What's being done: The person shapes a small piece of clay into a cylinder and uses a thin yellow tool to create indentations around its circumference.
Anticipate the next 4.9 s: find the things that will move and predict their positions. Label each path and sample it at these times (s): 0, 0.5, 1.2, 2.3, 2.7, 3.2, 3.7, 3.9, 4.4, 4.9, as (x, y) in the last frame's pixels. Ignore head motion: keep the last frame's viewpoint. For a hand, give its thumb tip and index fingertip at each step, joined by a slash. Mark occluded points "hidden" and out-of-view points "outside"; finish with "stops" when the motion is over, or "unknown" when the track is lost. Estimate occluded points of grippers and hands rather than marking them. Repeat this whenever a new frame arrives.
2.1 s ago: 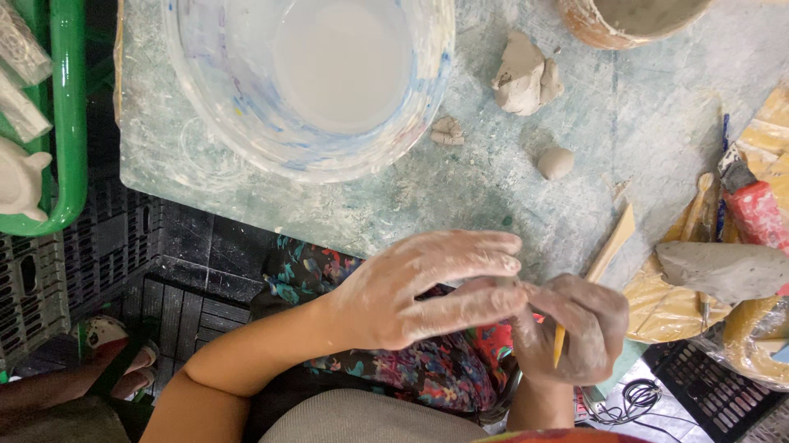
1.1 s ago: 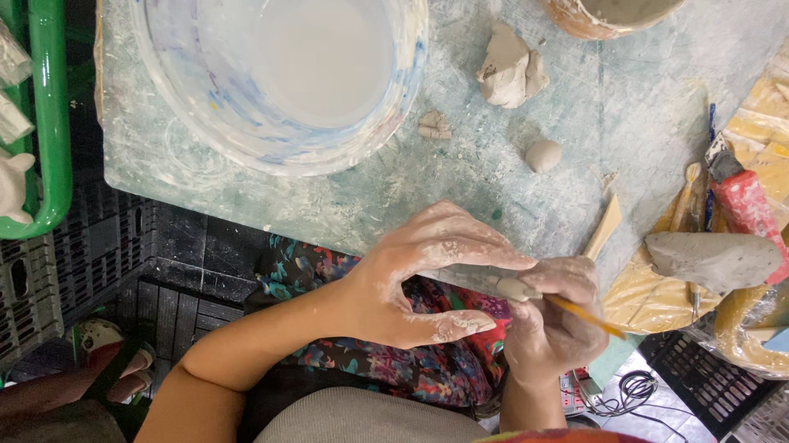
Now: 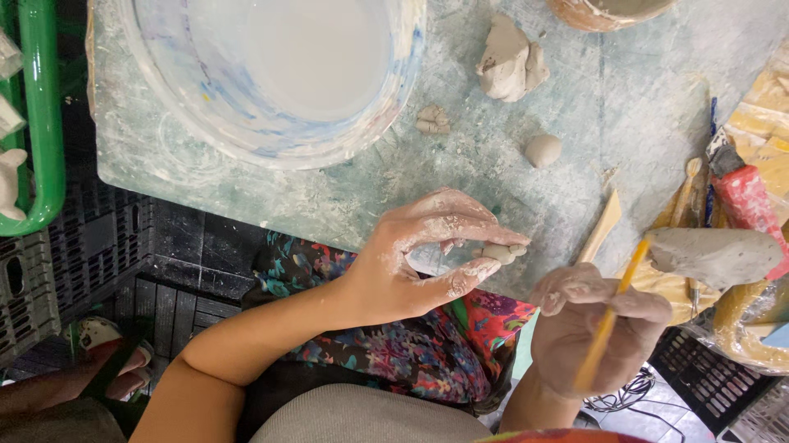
thin yellow sculpting tool: (611, 315) (578, 345) (552, 319) (557, 315) stops
left hand: (491, 276)/(508, 243) (491, 266)/(511, 229) (493, 270)/(516, 228) (493, 269)/(516, 226) stops
right hand: (608, 321)/(611, 307) (582, 342)/(587, 321) (543, 310)/(582, 313) (556, 304)/(653, 333) (550, 306)/(642, 333) (552, 309)/(630, 333) (551, 300)/(649, 333) (555, 305)/(655, 334) (549, 301)/(643, 327) (554, 301)/(656, 332)

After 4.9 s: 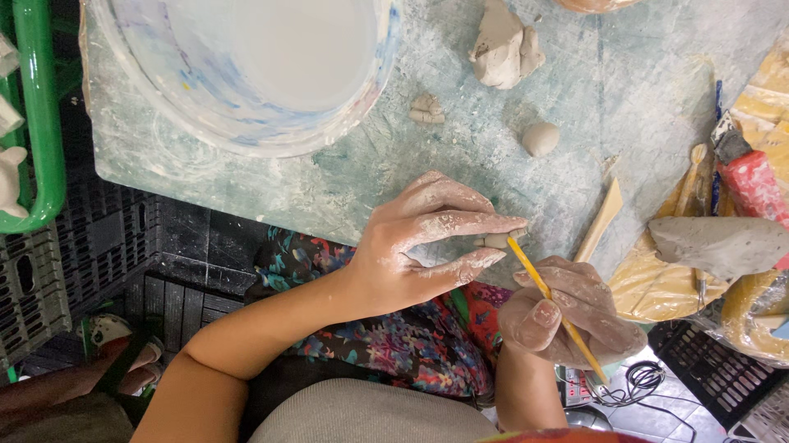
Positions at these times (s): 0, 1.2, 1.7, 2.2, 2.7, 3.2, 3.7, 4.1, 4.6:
small grey clay piece: (498, 240) hidden (501, 259) (499, 244) (500, 237) (499, 235) (498, 233) (501, 231) (504, 228)
thin yellow sculpting tool: (557, 310) outside (415, 17) (612, 336) (570, 314) (569, 308) (569, 305) (565, 308) (564, 315)
left hand: (493, 264)/(509, 219) (498, 268)/(505, 237) (490, 282)/(507, 241) (486, 270)/(507, 229) (493, 263)/(511, 219) (493, 261)/(513, 216) (491, 257)/(510, 212) stops
right hand: (554, 300)/(656, 330) (309, 60)/outside (372, 26)/outside (613, 332)/(647, 319) (575, 314)/(608, 321) (573, 305)/(614, 314) (577, 296)/(631, 311) (572, 297)/(610, 310) (571, 308)/(606, 320)

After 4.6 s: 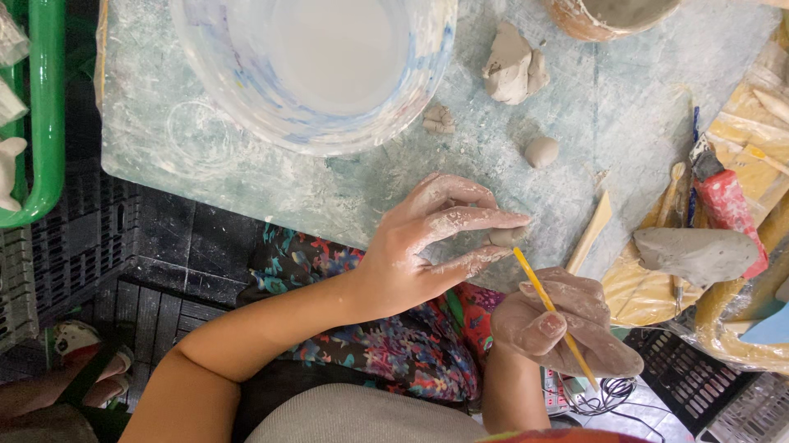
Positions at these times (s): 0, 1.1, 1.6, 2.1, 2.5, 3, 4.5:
thin yellow sculpting tool: (556, 317) (553, 306) stops
right hand: (562, 311)/(593, 322) (558, 298)/(605, 308) (559, 294)/(588, 302) (559, 294)/(622, 304) (561, 295)/(637, 314) (562, 291)/(625, 301) (558, 299)/(639, 314)

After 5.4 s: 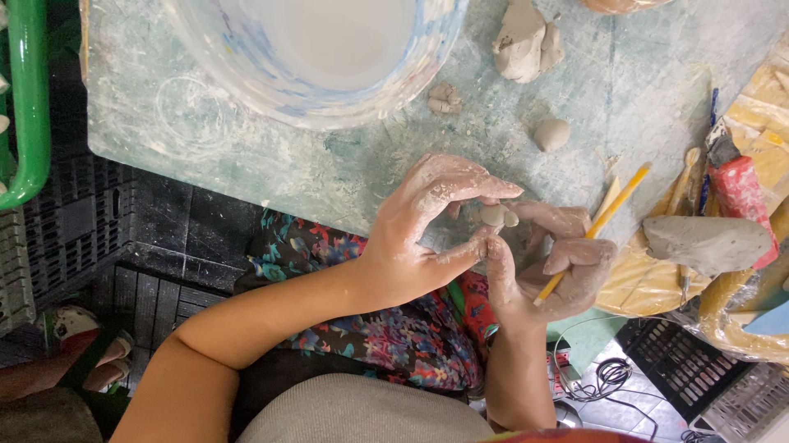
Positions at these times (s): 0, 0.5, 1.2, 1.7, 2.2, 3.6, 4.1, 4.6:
small grey clay piece: (496, 215) (510, 218) (516, 226) (510, 230) (508, 229) (512, 238) stops
thin yellow sculpting tool: (593, 233) (600, 230) (610, 234) (610, 281) (606, 283) (591, 273) (588, 271) (592, 278)
left hand: (499, 237)/(508, 192) (491, 245)/(514, 198) (494, 247)/(514, 211) (490, 255)/(513, 212) (482, 249)/(503, 207) (497, 262)/(521, 227) stops
right hand: (492, 234)/(556, 254) (512, 230)/(567, 252) (527, 237)/(579, 253) (672, 331)/(617, 263) (614, 286)/(614, 272) (595, 268)/(605, 262) (590, 263)/(613, 259) (593, 275)/(617, 260)

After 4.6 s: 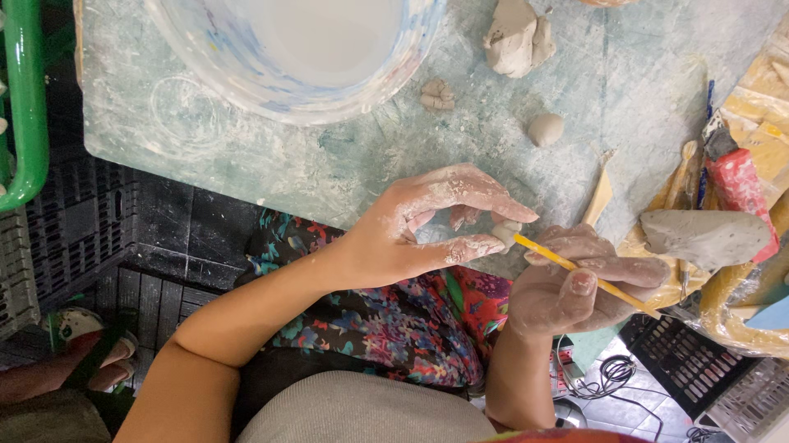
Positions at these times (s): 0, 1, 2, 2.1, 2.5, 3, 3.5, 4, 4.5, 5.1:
thin yellow sculpting tool: (587, 276) (582, 268) (589, 235) (588, 234) (600, 225) (588, 275) (582, 270) (585, 271) (579, 272) (575, 268)
right hand: (587, 272)/(611, 257) (587, 266)/(615, 248) (524, 249)/(573, 253) (515, 240)/(567, 250) (588, 257)/(578, 229) (609, 279)/(613, 264) (598, 276)/(646, 248) (612, 274)/(626, 242) (585, 268)/(638, 243) (579, 257)/(645, 233)

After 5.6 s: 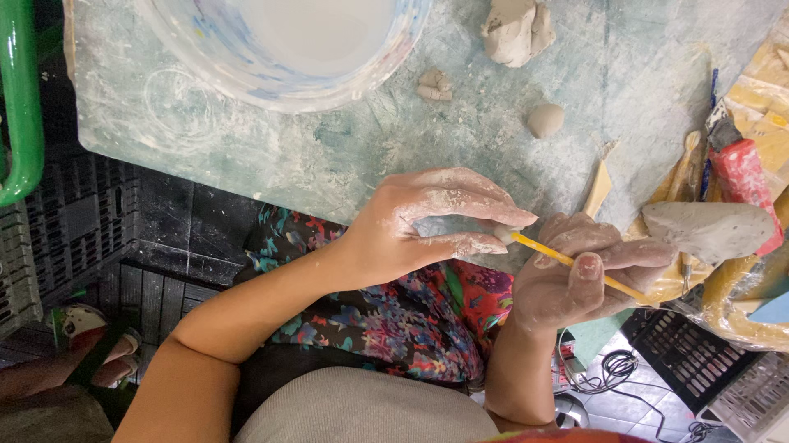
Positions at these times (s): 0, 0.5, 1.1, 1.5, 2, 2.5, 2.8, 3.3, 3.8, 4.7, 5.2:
small grey clay piece: (504, 233) (503, 232) (506, 233) (506, 233) (505, 232) (504, 234) (504, 235) (504, 235) (501, 235) (467, 219) hidden
thin yellow sculpting tool: (582, 268) (581, 264) (585, 266) (584, 264) (584, 268) (579, 266) (579, 266) (582, 268) (579, 269) (585, 277) (575, 283)
left hand: (486, 254)/(521, 215) (484, 252)/(520, 215) (488, 252)/(517, 220) (486, 254)/(521, 215) (489, 256)/(512, 216) (496, 261)/(513, 223) (496, 259)/(511, 225) (496, 261)/(508, 224) (493, 260)/(510, 221) (461, 241)/(494, 193) (479, 231)/(505, 183)
right hand: (587, 255)/(641, 234) (584, 251)/(651, 226) (586, 248)/(632, 230) (587, 249)/(641, 226) (589, 257)/(650, 228) (586, 251)/(608, 251) (586, 248)/(611, 251) (588, 247)/(609, 253) (583, 248)/(609, 252) (589, 255)/(609, 264) (579, 258)/(600, 271)

